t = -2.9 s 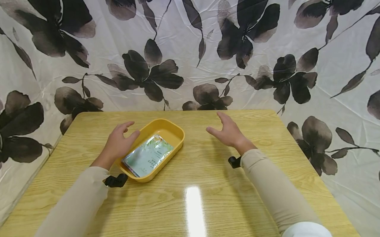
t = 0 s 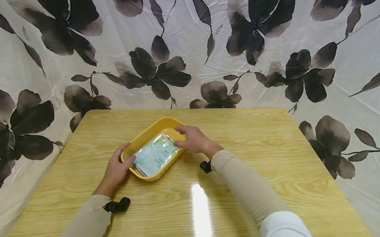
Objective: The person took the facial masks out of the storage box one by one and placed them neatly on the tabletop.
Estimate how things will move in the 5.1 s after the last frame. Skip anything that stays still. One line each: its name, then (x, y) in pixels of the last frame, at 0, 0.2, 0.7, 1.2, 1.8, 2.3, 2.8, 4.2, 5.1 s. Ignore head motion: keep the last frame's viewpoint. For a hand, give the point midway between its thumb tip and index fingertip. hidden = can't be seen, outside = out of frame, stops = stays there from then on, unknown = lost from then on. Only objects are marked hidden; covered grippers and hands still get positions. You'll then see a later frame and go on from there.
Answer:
green facial mask packet: (157, 155) (157, 155) (157, 155) (156, 155) (155, 155) (155, 154) (156, 153) (157, 149) (174, 138)
right hand: (169, 135) (167, 136) (164, 139) (161, 142) (162, 143) (161, 142) (160, 142) (159, 146) (178, 137)

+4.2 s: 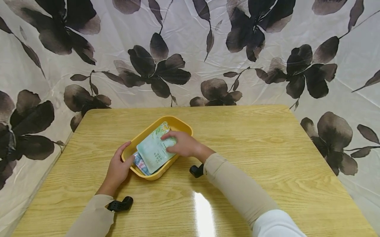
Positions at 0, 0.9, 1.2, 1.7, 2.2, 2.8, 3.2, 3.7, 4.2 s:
green facial mask packet: (157, 147) (174, 137) (186, 132) (203, 121) (211, 115) (212, 119) (210, 120) (207, 119) (206, 119)
right hand: (159, 144) (178, 136) (188, 132) (204, 122) (212, 116) (212, 118) (210, 121) stops

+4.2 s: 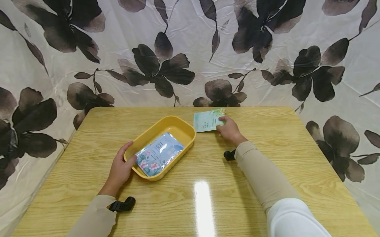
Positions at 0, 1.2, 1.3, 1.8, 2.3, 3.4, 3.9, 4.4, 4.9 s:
right hand: (212, 122) (214, 121) (211, 120) (196, 117) (178, 124) (166, 139) (166, 140) (162, 139) (156, 143)

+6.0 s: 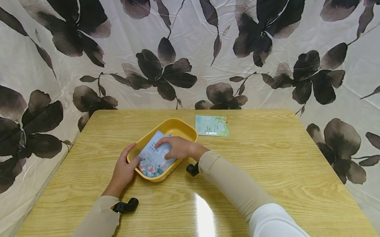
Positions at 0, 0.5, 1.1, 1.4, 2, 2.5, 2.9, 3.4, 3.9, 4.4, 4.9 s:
blue floral facial mask packet: (157, 154) (160, 150) (173, 141) (186, 134) (208, 125) (228, 124) (240, 124) (248, 125) (247, 124) (245, 123) (244, 123)
right hand: (156, 152) (161, 147) (174, 137) (186, 130) (209, 124) (229, 122) (240, 123) (247, 123) (247, 121) stops

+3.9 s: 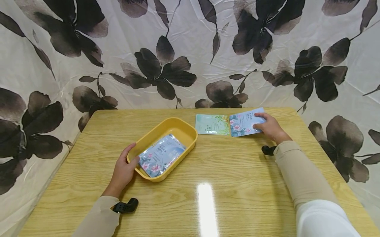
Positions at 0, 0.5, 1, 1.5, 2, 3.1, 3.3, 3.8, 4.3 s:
right hand: (247, 120) (246, 119) (247, 119) (249, 121) (252, 122) (233, 115) (223, 115) (195, 119) (170, 134)

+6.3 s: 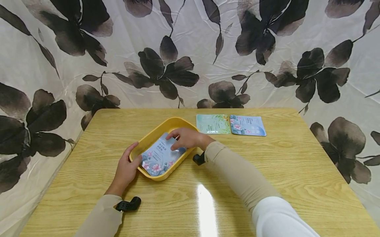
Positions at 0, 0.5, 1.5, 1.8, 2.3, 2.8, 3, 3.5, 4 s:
blue floral facial mask packet: (163, 154) (162, 153) (165, 149) (175, 142) (195, 136) (210, 136) (214, 136) (217, 139) (216, 142)
left hand: (135, 147) (135, 148) (135, 148) (134, 148) (128, 149) stops
right hand: (163, 144) (156, 144) (165, 142) (175, 136) (195, 132) (211, 132) (214, 132) (215, 136) (214, 139)

